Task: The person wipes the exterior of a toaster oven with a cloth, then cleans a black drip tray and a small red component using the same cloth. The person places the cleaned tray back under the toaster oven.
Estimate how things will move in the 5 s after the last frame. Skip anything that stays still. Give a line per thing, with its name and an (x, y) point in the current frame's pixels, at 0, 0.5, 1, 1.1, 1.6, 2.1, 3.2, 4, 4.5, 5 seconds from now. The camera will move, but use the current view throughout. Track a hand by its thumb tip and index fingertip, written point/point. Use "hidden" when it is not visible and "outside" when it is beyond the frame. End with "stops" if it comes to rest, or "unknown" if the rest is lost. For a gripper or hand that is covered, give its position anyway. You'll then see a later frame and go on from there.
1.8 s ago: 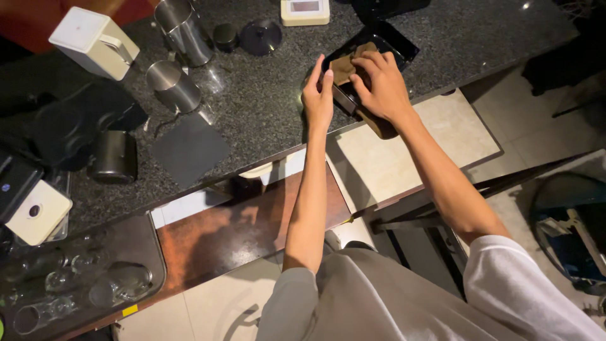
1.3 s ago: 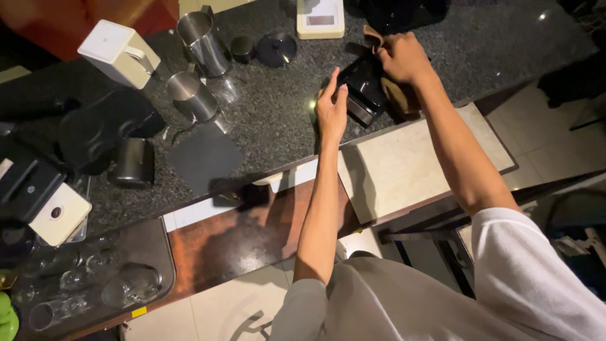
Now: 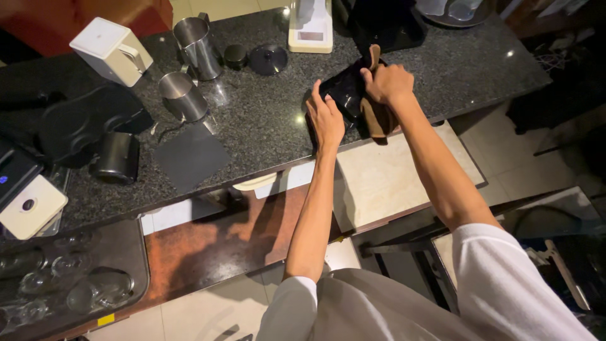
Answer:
black drip tray: (352, 93) (355, 92) (351, 92) (347, 92) (359, 91) (354, 98) (363, 80) (363, 83) (361, 89) (362, 89)
brown cloth: (377, 106) (382, 127) (377, 89) (367, 94) (352, 93) (366, 95) (342, 88) (349, 115) (355, 118) (357, 125)
right hand: (363, 70)/(381, 76) (389, 91)/(395, 99) (382, 47)/(390, 44) (365, 54)/(374, 51) (355, 104)/(353, 90) (367, 82)/(365, 74) (341, 98)/(334, 84) (333, 100)/(328, 102) (355, 123)/(346, 116) (364, 133)/(346, 113)

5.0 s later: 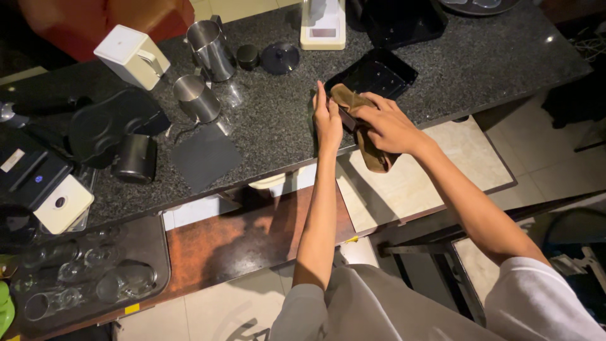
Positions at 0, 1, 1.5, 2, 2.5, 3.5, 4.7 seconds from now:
brown cloth: (364, 125) (359, 116) (367, 118) (369, 121) (419, 101) (373, 78) (379, 66)
left hand: (331, 101)/(319, 80) (335, 98)/(333, 86) (335, 100)/(323, 76) stops
right hand: (372, 133)/(353, 113) (349, 107)/(339, 94) (373, 130)/(357, 117) (376, 136)/(362, 120) (425, 82)/(419, 76) (361, 84)/(365, 56) (375, 59)/(373, 39)

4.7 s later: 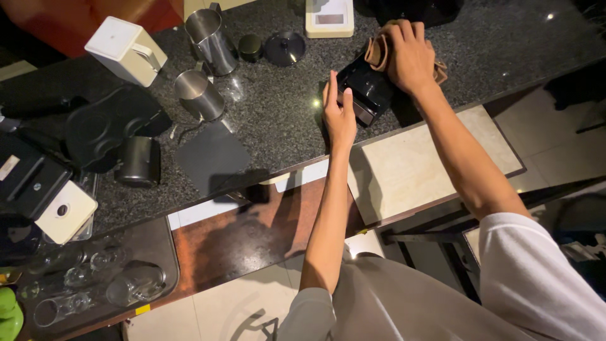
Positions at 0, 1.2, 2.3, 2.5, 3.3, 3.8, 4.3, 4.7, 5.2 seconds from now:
black drip tray: (372, 83) (368, 75) (378, 77) (379, 78) (383, 86) (387, 85) (389, 87) (384, 87) (376, 87)
brown cloth: (393, 57) (388, 51) (425, 83) (429, 90) (465, 101) (465, 105) (426, 116) (420, 109) (412, 100)
left hand: (348, 90)/(332, 71) (346, 83)/(331, 70) (343, 86)/(332, 71) (344, 86)/(334, 70) (344, 90)/(336, 74) (349, 93)/(337, 77) (347, 92)/(337, 77) (343, 102)/(336, 79) (361, 105)/(344, 68)
right hand: (389, 49)/(387, 28) (378, 45)/(388, 31) (411, 72)/(423, 60) (417, 77)/(425, 65) (472, 85)/(457, 80) (477, 93)/(469, 70) (435, 101)/(434, 79) (429, 95)/(428, 76) (416, 90)/(423, 67)

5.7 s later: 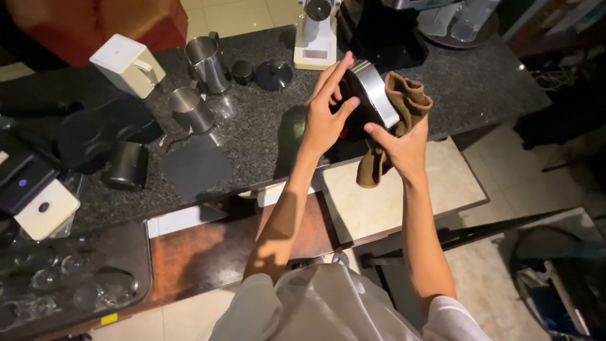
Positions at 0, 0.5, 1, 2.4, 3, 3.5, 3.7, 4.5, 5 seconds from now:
black drip tray: (362, 102) (363, 106) (360, 116) stops
brown cloth: (400, 116) (392, 130) (391, 145) (401, 94) (413, 126) (392, 91) (398, 97) (389, 92) (409, 110)
left hand: (358, 103)/(349, 57) (357, 119)/(348, 72) (345, 121)/(333, 89) (335, 106)/(345, 96) stops
right hand: (369, 126)/(399, 91) (390, 114)/(404, 97) (399, 117)/(395, 112) (403, 92)/(405, 79) (423, 125)/(424, 108) (393, 87)/(394, 74) (402, 104)/(404, 88) (402, 83)/(391, 81) (417, 119)/(413, 107)

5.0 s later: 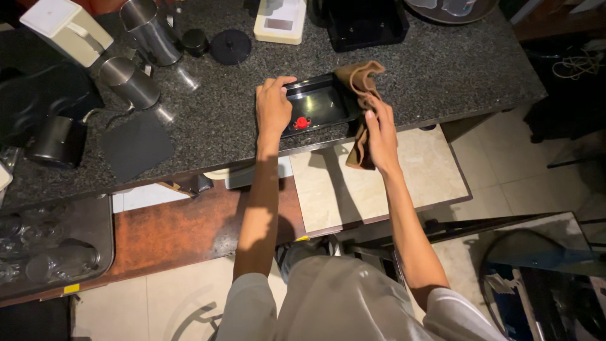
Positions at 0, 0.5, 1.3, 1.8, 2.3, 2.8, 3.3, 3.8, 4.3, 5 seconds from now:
brown cloth: (363, 99) (350, 77) (361, 107) (354, 81) (370, 117) (373, 102) (365, 99) (343, 134) (364, 82) (338, 133)
left hand: (283, 89)/(293, 78) (282, 90)/(294, 79) (282, 91)/(293, 79) (284, 89)/(294, 78) (286, 90)/(295, 78) (293, 95)/(293, 86) (298, 94)/(293, 87) (296, 97)/(292, 86) (296, 97)/(291, 86) (295, 92)/(285, 80)
right hand: (370, 112)/(369, 97) (360, 72)/(354, 65) (372, 106)/(364, 93) (362, 79)/(356, 69) (369, 140)/(372, 109) (371, 108)/(383, 87) (344, 124)/(355, 103) (323, 157)/(335, 137) (347, 85)/(361, 67) (325, 156)/(331, 140)

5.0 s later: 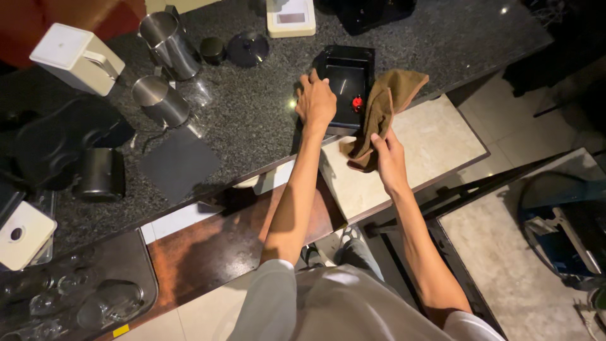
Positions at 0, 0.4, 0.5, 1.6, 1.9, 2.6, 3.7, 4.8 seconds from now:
black drip tray: (346, 91) (344, 89) (345, 90) (345, 88) (344, 89) (340, 89) (337, 91) (301, 99)
brown cloth: (383, 110) (383, 90) (382, 80) (387, 114) (391, 95) (385, 75) (391, 158) (409, 125)
left hand: (327, 80)/(313, 71) (327, 82)/(315, 68) (327, 83)/(315, 68) (326, 82)/(314, 68) (327, 82)/(315, 69) (323, 82)/(310, 69) (315, 86)/(291, 62) (298, 108)/(269, 91)
right hand: (375, 134)/(373, 119) (369, 102)/(369, 86) (371, 86)/(372, 71) (371, 138)/(374, 119) (366, 107)/(372, 88) (362, 99)/(372, 77) (405, 153)/(416, 131) (439, 109)/(431, 88)

